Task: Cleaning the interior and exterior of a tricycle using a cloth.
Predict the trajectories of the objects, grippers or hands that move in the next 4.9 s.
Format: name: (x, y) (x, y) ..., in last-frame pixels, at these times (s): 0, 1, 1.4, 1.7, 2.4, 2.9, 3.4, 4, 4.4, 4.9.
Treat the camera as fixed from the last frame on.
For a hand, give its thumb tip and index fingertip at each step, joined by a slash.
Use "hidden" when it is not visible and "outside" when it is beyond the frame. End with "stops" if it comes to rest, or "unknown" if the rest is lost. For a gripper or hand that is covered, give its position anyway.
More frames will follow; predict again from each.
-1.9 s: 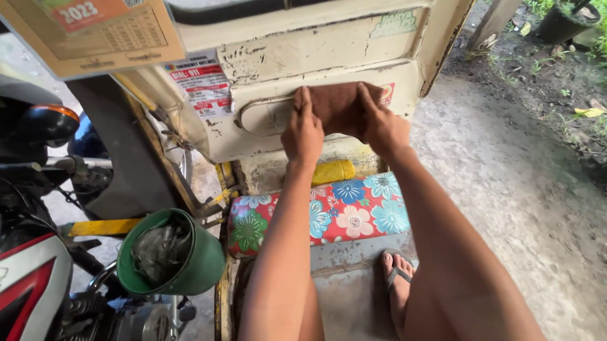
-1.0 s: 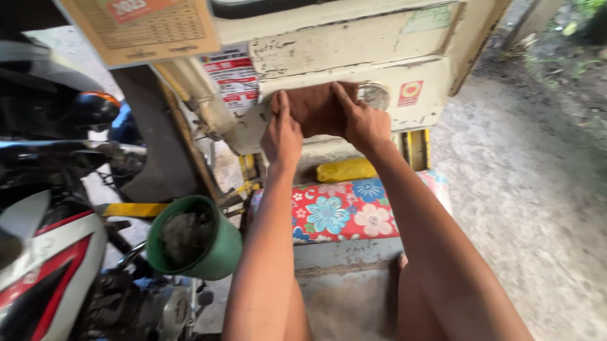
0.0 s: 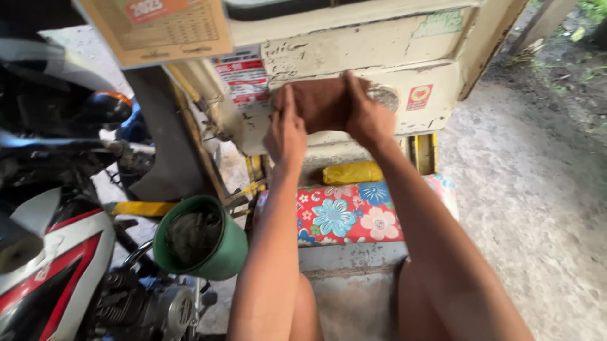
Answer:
brown cleaning cloth: (320, 103) (303, 99) (351, 28) (376, 34) (281, 48) (363, 46) (265, 69) (408, 47) (290, 61) (356, 53)
left hand: (300, 120)/(289, 86) (274, 111)/(266, 79) (301, 47)/(295, 9) (328, 49)/(327, 15) (250, 64)/(236, 29) (310, 68)/(314, 25) (232, 87)/(216, 48) (356, 73)/(360, 23) (250, 81)/(243, 40) (311, 74)/(308, 28)
right hand: (352, 111)/(346, 72) (345, 101)/(332, 74) (408, 32)/outside (427, 39)/(413, 7) (323, 63)/(311, 20) (402, 63)/(407, 16) (320, 83)/(301, 41) (448, 71)/(460, 16) (340, 79)/(330, 29) (406, 67)/(397, 20)

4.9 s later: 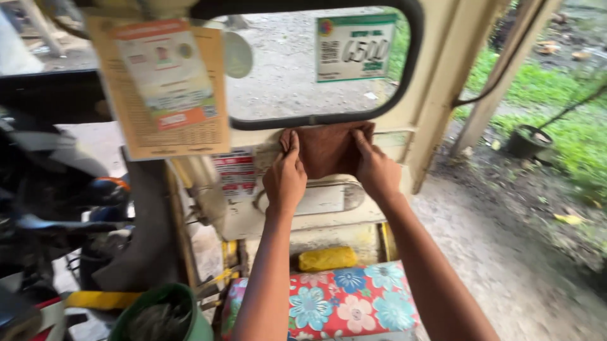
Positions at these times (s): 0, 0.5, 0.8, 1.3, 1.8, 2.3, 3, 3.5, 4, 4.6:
brown cleaning cloth: (328, 150) (345, 152) (294, 154) (366, 150) (275, 158) (357, 149) (289, 154) (364, 152) (296, 154) (347, 147)
left hand: (297, 162)/(296, 133) (312, 163)/(315, 135) (263, 165)/(262, 138) (329, 167)/(332, 137) (241, 168)/(235, 141) (321, 161)/(322, 132) (267, 166)/(251, 139) (330, 165)/(332, 136) (274, 166)/(259, 137) (319, 160)/(316, 130)
right hand: (362, 159)/(353, 131) (380, 162)/(375, 134) (334, 162)/(326, 134) (396, 158)/(394, 130) (313, 167)/(305, 140) (385, 159)/(387, 130) (332, 162)/(322, 135) (392, 155)/(395, 128) (339, 163)/(327, 134) (383, 151)/(380, 127)

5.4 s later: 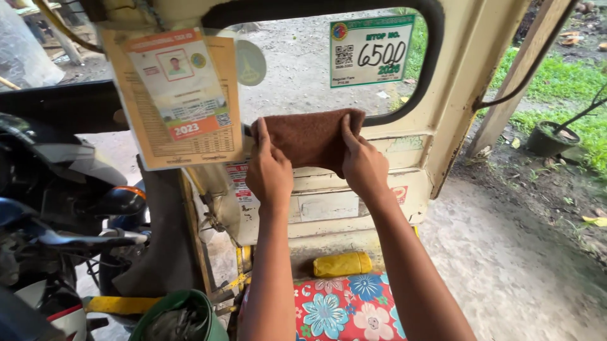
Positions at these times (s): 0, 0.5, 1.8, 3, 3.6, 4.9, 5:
brown cleaning cloth: (306, 138) (327, 144) (365, 186) (345, 302) (379, 284) (310, 292) (333, 286)
left hand: (276, 149)/(263, 118) (298, 155)/(291, 122) (332, 201)/(335, 180) (324, 302)/(321, 289) (361, 286)/(350, 271) (315, 297)/(314, 277) (341, 292)/(340, 272)
right hand: (353, 148)/(345, 115) (371, 149)/(365, 114) (393, 196)/(400, 161) (366, 274)/(358, 267) (406, 283)/(403, 273) (319, 309)/(314, 279) (344, 300)/(340, 275)

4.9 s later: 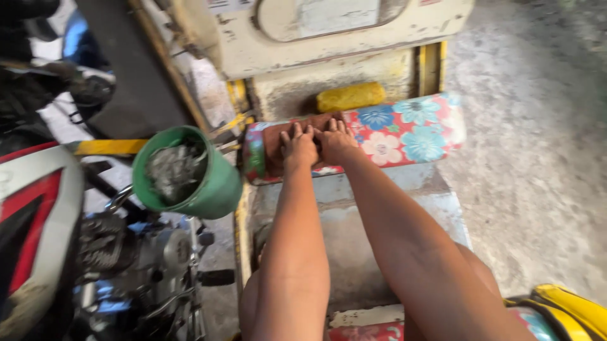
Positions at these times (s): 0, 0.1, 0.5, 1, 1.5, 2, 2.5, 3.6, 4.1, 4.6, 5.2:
brown cleaning cloth: (307, 140) (334, 135) (418, 121) (323, 137) (282, 154) (422, 123) (296, 146) (396, 128) (263, 153) (385, 130) (336, 138)
left hand: (313, 145)/(312, 125) (342, 140)/(342, 120) (425, 131)/(431, 108) (332, 136)/(332, 123) (289, 145)/(286, 139) (433, 124)/(432, 113) (306, 141)/(307, 131) (411, 126)/(405, 117) (276, 157)/(271, 148) (404, 125)/(399, 124) (353, 133)/(349, 134)
right hand: (317, 156)/(312, 127) (345, 148)/(342, 123) (432, 138)/(431, 112) (340, 149)/(329, 125) (297, 163)/(286, 142) (431, 141)/(430, 115) (309, 147)/(305, 133) (404, 150)/(400, 121) (276, 170)/(270, 143) (405, 145)/(404, 125) (361, 147)/(360, 135)

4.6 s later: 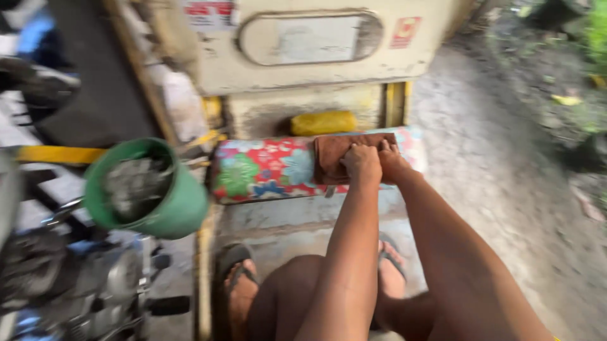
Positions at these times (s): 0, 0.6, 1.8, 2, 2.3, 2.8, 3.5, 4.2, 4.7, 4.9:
brown cleaning cloth: (351, 157) (306, 162) (366, 156) (317, 161) (240, 176) (311, 179) (337, 167) (294, 165) (395, 158) (393, 158)
left hand: (368, 153)/(364, 152) (322, 158)/(318, 159) (376, 178)/(377, 144) (335, 181)/(332, 151) (250, 181)/(248, 164) (326, 165)/(326, 158) (350, 177)/(340, 149) (298, 169)/(301, 148) (408, 171)/(408, 141) (397, 167)/(394, 138)
right hand: (369, 172)/(368, 154) (329, 171)/(329, 161) (373, 177)/(370, 148) (331, 174)/(329, 158) (253, 198)/(247, 166) (331, 182)/(325, 167) (351, 175)/(344, 160) (308, 167)/(308, 155) (412, 170)/(412, 156) (401, 165)/(404, 157)

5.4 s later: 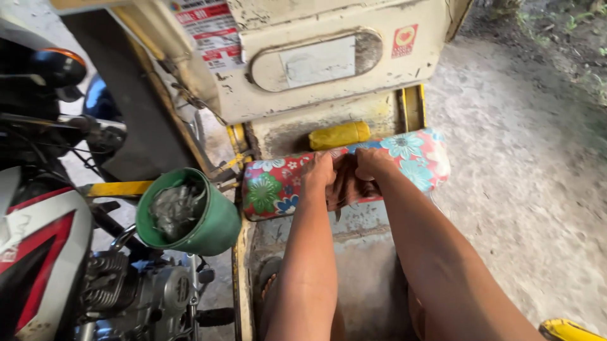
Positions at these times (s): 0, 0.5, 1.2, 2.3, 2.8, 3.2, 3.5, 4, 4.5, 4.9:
brown cleaning cloth: (347, 181) (316, 54) (339, 21) (306, 46) (304, 32) (298, 33) (300, 32) (331, 29) (347, 31) (273, 43)
left hand: (332, 172)/(328, 155) (296, 71)/(287, 70) (293, 19)/(285, 7) (258, 38)/(257, 34) (261, 32)/(242, 29) (257, 28)/(244, 30) (262, 23)/(233, 19) (307, 32)/(296, 16) (333, 43)/(326, 10) (256, 50)/(242, 32)
right hand: (363, 168)/(361, 155) (325, 65)/(328, 47) outside (358, 17)/(352, 6) outside outside outside outside/(369, 12) (354, 27)/(370, 3) (277, 37)/(277, 20)

